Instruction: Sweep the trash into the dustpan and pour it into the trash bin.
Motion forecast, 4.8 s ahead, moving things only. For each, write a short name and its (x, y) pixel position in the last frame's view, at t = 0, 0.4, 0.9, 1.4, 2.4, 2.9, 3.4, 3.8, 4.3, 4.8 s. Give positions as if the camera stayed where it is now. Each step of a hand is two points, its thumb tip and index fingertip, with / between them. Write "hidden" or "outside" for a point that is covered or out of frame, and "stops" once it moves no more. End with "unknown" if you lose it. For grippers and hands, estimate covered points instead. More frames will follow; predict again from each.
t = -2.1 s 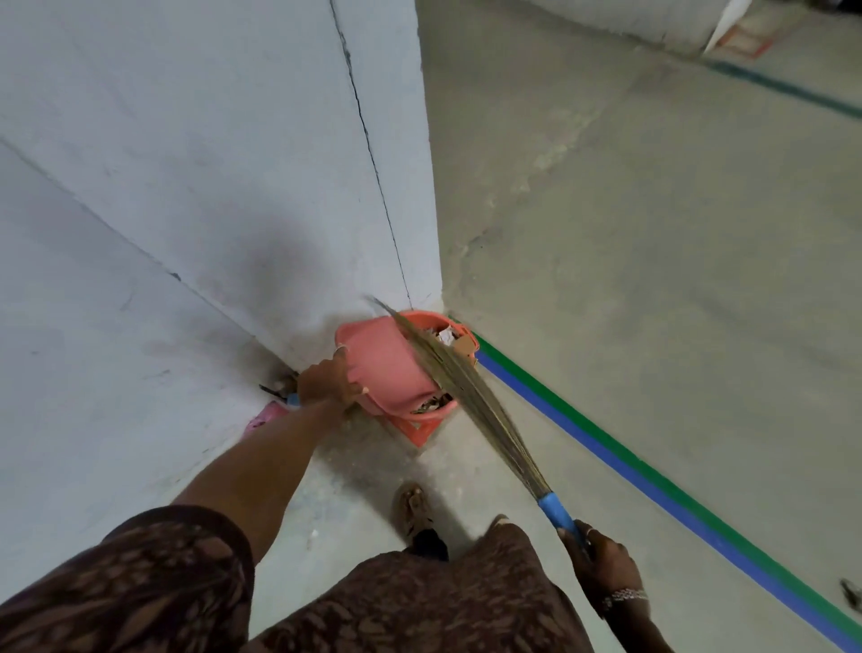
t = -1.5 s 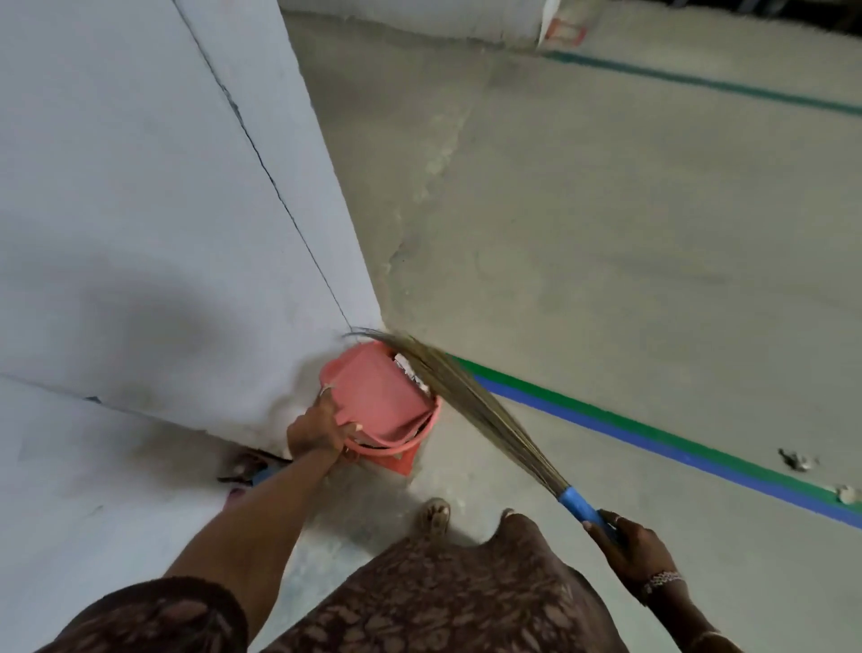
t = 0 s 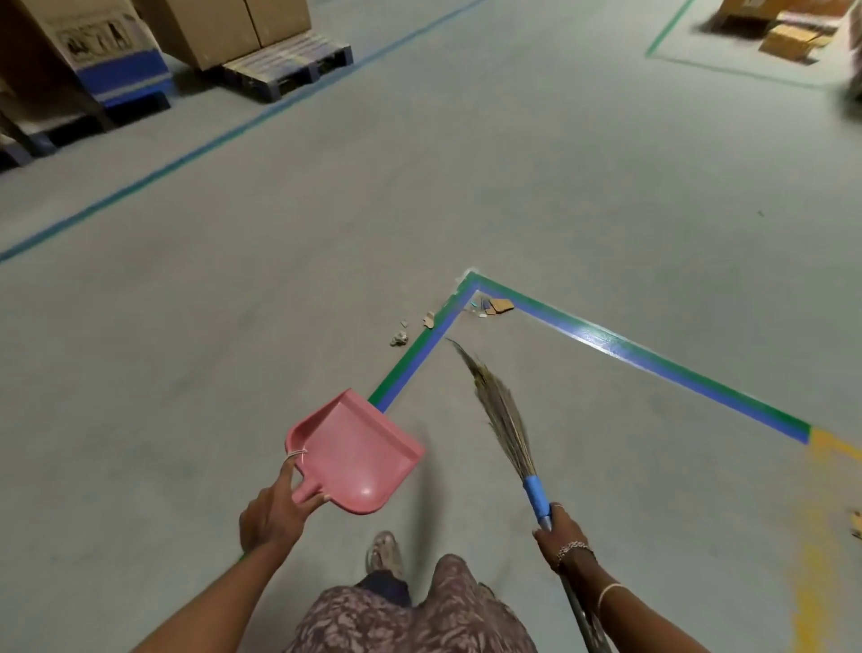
pink dustpan: (353, 454) (350, 380) (338, 333) (356, 341) (374, 331) (386, 322) (409, 321) (440, 276) (470, 254) (472, 239)
grass broom with blue handle: (531, 482) (490, 356) (436, 315) (414, 322) (446, 328) (490, 318) (506, 339) (550, 294) (579, 272) (552, 238)
crumpled foil ball: (399, 338) (399, 338) (399, 338) (411, 334) (437, 325) (483, 287) stops
pale torn cardboard scrap: (428, 320) (428, 320) (428, 320) (428, 320) (457, 317) (478, 285) (483, 292) stops
left hand: (330, 492)/(296, 460) (336, 405)/(305, 385) (324, 352)/(297, 339) (346, 358)/(319, 348) (363, 346)/(339, 334) (373, 337)/(351, 326) (395, 329)/(372, 320) (429, 285)/(407, 274) (460, 261)/(439, 254) (463, 247)/(447, 241)
right hand: (541, 537)/(545, 524) (490, 387)/(500, 375) (448, 337)/(453, 340) (419, 334)/(424, 337) (452, 342)/(455, 347) (494, 336)/(495, 340) (511, 355)/(512, 359) (554, 311)/(555, 314) (576, 281)/(577, 282) (560, 247)/(563, 250)

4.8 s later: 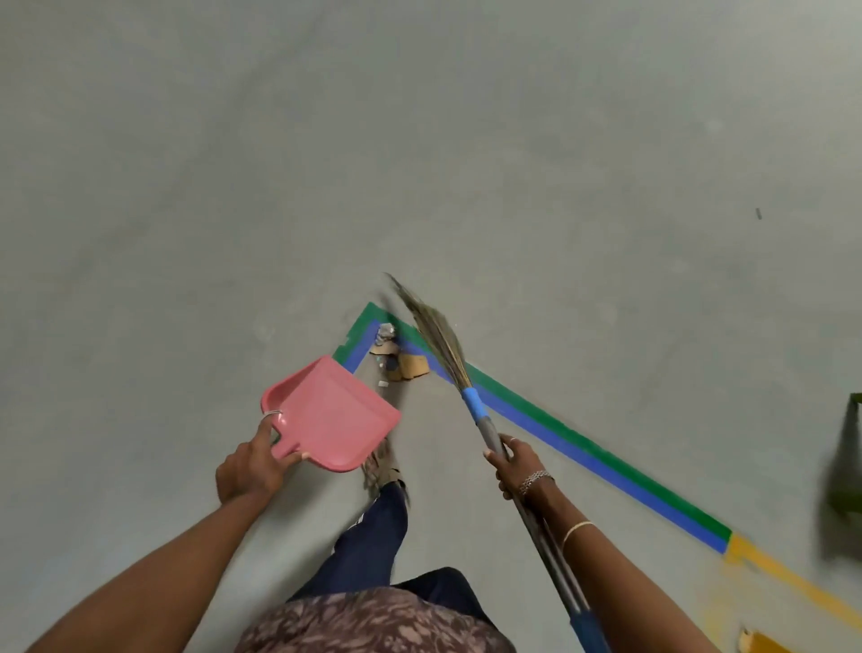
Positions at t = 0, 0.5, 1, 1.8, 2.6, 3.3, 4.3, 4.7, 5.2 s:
pink dustpan: (329, 415) (329, 421) (353, 435) (377, 415) (374, 408) (370, 429) (373, 447) (375, 444) (375, 459)
grass broom with blue handle: (478, 411) (492, 401) (512, 363) (487, 343) (492, 376) (473, 425) (481, 429) (502, 396) (498, 408)
crumpled foil ball: (387, 331) (387, 331) (387, 331) (387, 331) (373, 401) (361, 422) (357, 444) (354, 440) (354, 454)
brown cardboard scrap: (414, 365) (414, 365) (414, 365) (414, 365) (403, 386) (391, 431) (390, 444) (386, 436) (388, 452)
pale torn cardboard scrap: (384, 349) (384, 349) (384, 349) (384, 349) (384, 420) (377, 442) (380, 458) (376, 460) (377, 477)
left hand: (306, 449)/(277, 426) (311, 456)/(276, 431) (342, 476)/(303, 460) (375, 443)/(349, 434) (374, 438)/(351, 431) (370, 452)/(346, 444) (375, 473)/(351, 468) (373, 477)/(353, 473) (371, 492)/(347, 487)
right hand: (487, 453)/(493, 440) (507, 443)/(527, 421) (526, 386)/(542, 398) (510, 361)/(505, 349) (531, 398)/(524, 384) (510, 440)/(499, 423) (521, 440)/(509, 425) (543, 418)/(535, 404) (534, 429)/(524, 409)

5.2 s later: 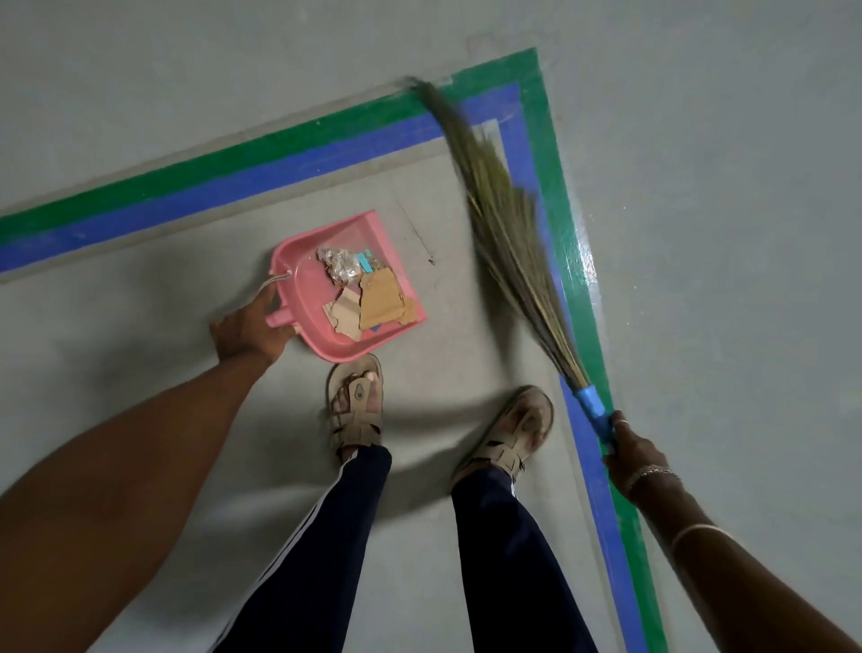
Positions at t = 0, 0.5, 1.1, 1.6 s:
pink dustpan: (345, 287) (335, 298) (332, 304) (323, 284)
grass broom with blue handle: (576, 377) (527, 385) (565, 396) (489, 412)
crumpled foil ball: (339, 264) (336, 269) (332, 275) (295, 296)
pale torn cardboard scrap: (345, 314) (354, 311) (338, 328) (332, 334)
left hand: (302, 324)/(276, 288) (307, 331)/(290, 296) (288, 346)/(266, 315) (295, 351)/(254, 318)
right hand: (605, 456)/(613, 414) (585, 457)/(581, 415) (598, 471)/(601, 424) (562, 488)/(549, 436)

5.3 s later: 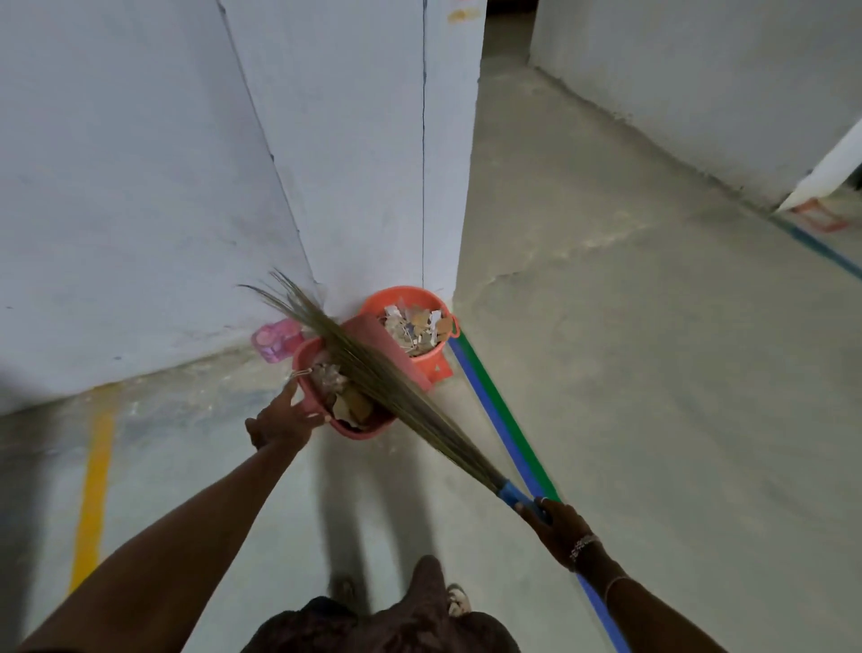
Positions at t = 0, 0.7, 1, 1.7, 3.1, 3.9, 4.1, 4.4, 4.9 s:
pink dustpan: (353, 380) (343, 278) (357, 270) (362, 262) (358, 268) (353, 266) (356, 262) stops
grass broom with blue handle: (478, 467) (416, 347) (416, 333) (398, 316) (377, 325) (363, 332) (377, 334) (379, 339) (385, 349)
crumpled foil ball: (326, 377) (322, 276) (342, 265) (355, 255) hidden hidden hidden hidden hidden
brown cardboard scrap: (358, 404) (360, 330) (366, 328) (375, 324) hidden (411, 348) stops
left hand: (327, 419)/(294, 383) (320, 296)/(301, 282) (338, 282)/(324, 271) (344, 259)/(339, 256) (344, 260)/(337, 256) (354, 252)/(348, 253) (348, 245)/(356, 238) stops
right hand: (519, 509)/(541, 530) (434, 377)/(448, 392) (428, 349)/(442, 375) (399, 329)/(410, 359) (362, 345)/(366, 366) (352, 357)/(354, 371) (362, 358)/(361, 376) (361, 362)/(359, 383) (366, 376)/(365, 392)

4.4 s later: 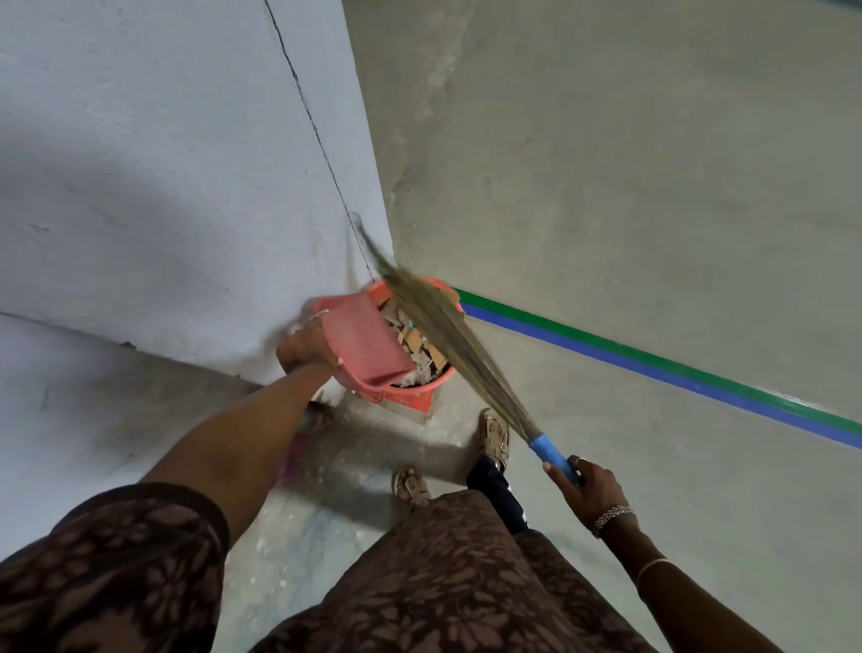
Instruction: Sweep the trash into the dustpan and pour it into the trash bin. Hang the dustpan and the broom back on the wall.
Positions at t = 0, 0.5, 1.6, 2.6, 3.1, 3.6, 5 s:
pink dustpan: (361, 343) (367, 342) (367, 340) (351, 359) (372, 379) (441, 407) outside
grass broom with blue handle: (519, 417) (535, 420) (528, 435) (517, 452) (572, 394) (639, 416) outside
left hand: (332, 335)/(325, 313) (334, 341)/(323, 312) (338, 343)/(326, 305) (333, 370)/(313, 326) (339, 392)/(321, 365) (417, 437)/(394, 411) outside
right hand: (549, 467)/(571, 489) (568, 473)/(587, 491) (560, 485)/(579, 499) (556, 502)/(573, 510) (575, 429)/(590, 450) (607, 400)/(612, 402) outside

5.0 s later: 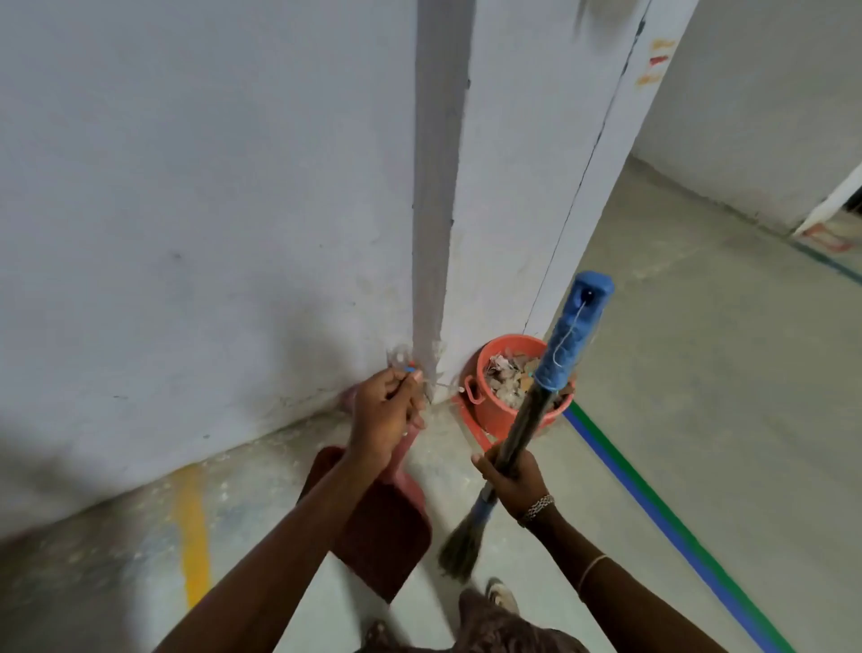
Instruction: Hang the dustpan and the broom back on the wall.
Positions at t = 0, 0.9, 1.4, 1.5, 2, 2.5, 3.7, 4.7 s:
pink dustpan: (374, 528) (446, 437) (444, 503) (447, 492) (428, 499) (416, 457) (362, 415) (230, 331)
grass broom with blue handle: (521, 428) (475, 401) (465, 375) (463, 373) (450, 382) (472, 414) (451, 410) (312, 298)
left hand: (416, 375)/(420, 387) (483, 339)/(474, 341) (476, 343)/(467, 345) (478, 340)/(465, 343) (458, 347)/(443, 361) (388, 330)/(405, 302) (347, 220)/(361, 241) (208, 112)/(200, 139)
right hand: (475, 460)/(493, 475) (464, 372)/(468, 368) (461, 327)/(471, 276) (459, 317)/(481, 262) (470, 268)/(458, 257) (479, 248)/(477, 290) (383, 218)/(376, 238) (277, 136)/(270, 105)

